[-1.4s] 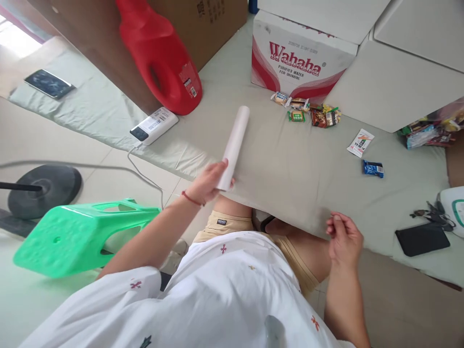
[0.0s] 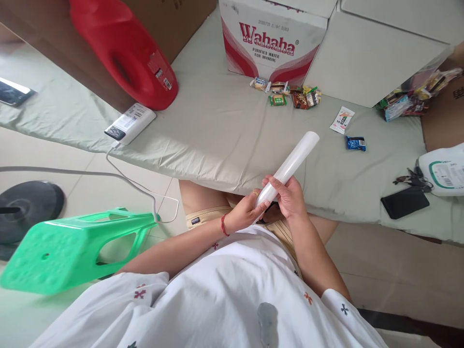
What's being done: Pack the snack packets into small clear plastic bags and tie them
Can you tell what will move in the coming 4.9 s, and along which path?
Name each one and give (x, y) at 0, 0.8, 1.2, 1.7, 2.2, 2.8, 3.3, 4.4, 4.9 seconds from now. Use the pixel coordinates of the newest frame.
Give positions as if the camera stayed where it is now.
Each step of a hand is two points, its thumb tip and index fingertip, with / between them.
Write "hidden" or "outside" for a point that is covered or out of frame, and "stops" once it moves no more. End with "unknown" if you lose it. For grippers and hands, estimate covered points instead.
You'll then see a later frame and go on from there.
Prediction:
roll of clear plastic film: (288, 169) (283, 173) (284, 178) (284, 180) (284, 190) (280, 196) (268, 194) (277, 194) (278, 193)
left hand: (271, 200)/(264, 203) (268, 198)/(263, 203) (261, 198)/(260, 208) (266, 204)/(258, 208) (291, 161)/(273, 162) (277, 166)/(265, 167) (265, 138)/(266, 158) (281, 129)/(278, 151) (279, 126)/(277, 147)
right hand: (274, 175)/(275, 174) (275, 166)/(276, 171) (302, 163)/(297, 161) (293, 163)/(293, 165) (267, 181)/(276, 163) (270, 200)/(272, 194) (256, 189)/(260, 189) (283, 177)/(272, 187) (284, 185)/(272, 192)

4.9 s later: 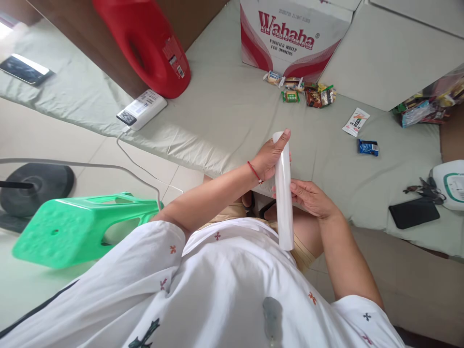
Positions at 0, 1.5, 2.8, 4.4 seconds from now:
roll of clear plastic film: (283, 190) (283, 186) (276, 172) hidden
right hand: (290, 183)/(277, 189) (278, 195)/(277, 191) (279, 199)/(283, 187) (321, 180)/(317, 183)

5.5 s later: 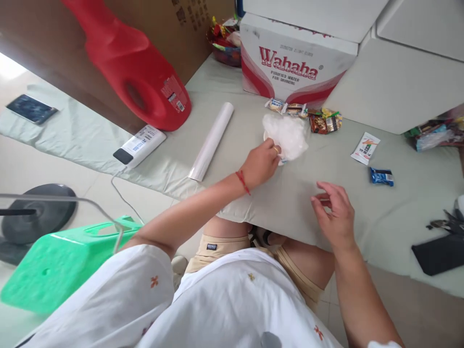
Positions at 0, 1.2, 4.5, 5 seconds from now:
white paper cup with blue print: (283, 151) (356, 129) hidden hidden
translucent pink bowl: (225, 48) (225, 48) hidden (214, 60)
clear plastic sheet: (284, 133) (317, 138) stops
bunch of assorted snack packets: (225, 33) (225, 33) hidden (213, 47)
left hand: (277, 158)/(277, 160) (303, 134)/(301, 133) unknown
right hand: (313, 197)/(314, 186) (350, 129)/(369, 117) unknown

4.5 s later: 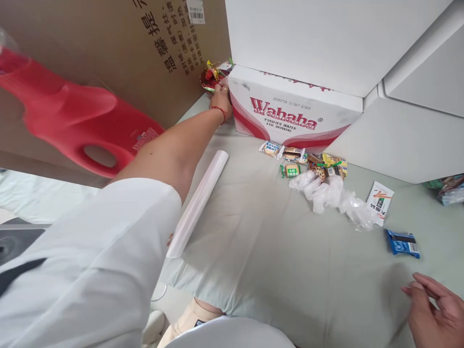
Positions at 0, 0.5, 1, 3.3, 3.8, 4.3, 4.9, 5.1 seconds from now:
translucent pink bowl: hidden (201, 110) (203, 160) outside outside outside outside outside
bunch of assorted snack packets: hidden (201, 98) (209, 133) (322, 168) stops

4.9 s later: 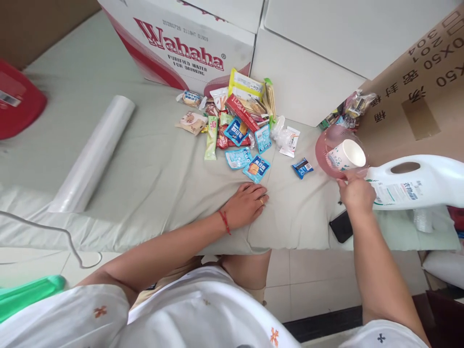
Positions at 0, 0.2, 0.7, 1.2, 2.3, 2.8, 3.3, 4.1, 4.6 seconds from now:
white paper cup with blue print: (346, 156) (354, 153) (352, 136) stops
translucent pink bowl: (338, 153) (346, 152) (349, 138) stops
clear plastic sheet: (281, 133) (281, 133) (281, 133) (281, 133) (231, 186) (235, 185) (240, 195) (227, 190) (225, 198)
left hand: (264, 206)/(268, 200) (264, 206)/(268, 200) (264, 206)/(268, 201) (264, 207)/(268, 201) (220, 180)/(224, 179) (222, 186)/(225, 170) (228, 206)/(229, 189) (201, 161)/(212, 176) (204, 159)/(214, 173)
right hand: (339, 180)/(340, 178) (345, 174)/(348, 174) (346, 156)/(349, 155) (344, 154)/(359, 140) (239, 180)/(246, 179) (248, 182)/(256, 183) (253, 189)/(265, 190) (237, 196)/(250, 191) (235, 214)/(243, 205)

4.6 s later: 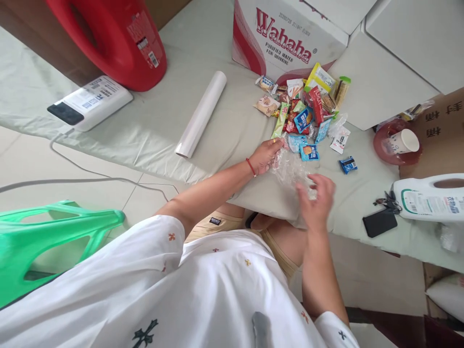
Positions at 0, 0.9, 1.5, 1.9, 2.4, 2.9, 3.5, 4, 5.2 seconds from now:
clear plastic sheet: (291, 171) (291, 186) (287, 178) (282, 185) (287, 187) stops
blue cracker packet: (309, 153) (309, 153) (309, 153) (309, 153) (309, 153) (308, 152) (295, 145) (311, 147) (290, 181)
light blue snack packet: (297, 142) (297, 142) (297, 142) (297, 142) (297, 142) (297, 142) (291, 148) (306, 145) hidden
blue cracker packet: (303, 120) (303, 120) (303, 120) (303, 120) (303, 120) (303, 120) (303, 120) (303, 120) (322, 150)
left hand: (292, 135)/(286, 149) (253, 176)/(249, 166) (253, 183)/(266, 190) (279, 166)/(283, 161) (274, 175)/(277, 160) (270, 182)/(277, 166) stops
right hand: (303, 184)/(307, 179) (304, 148)/(302, 148) unknown

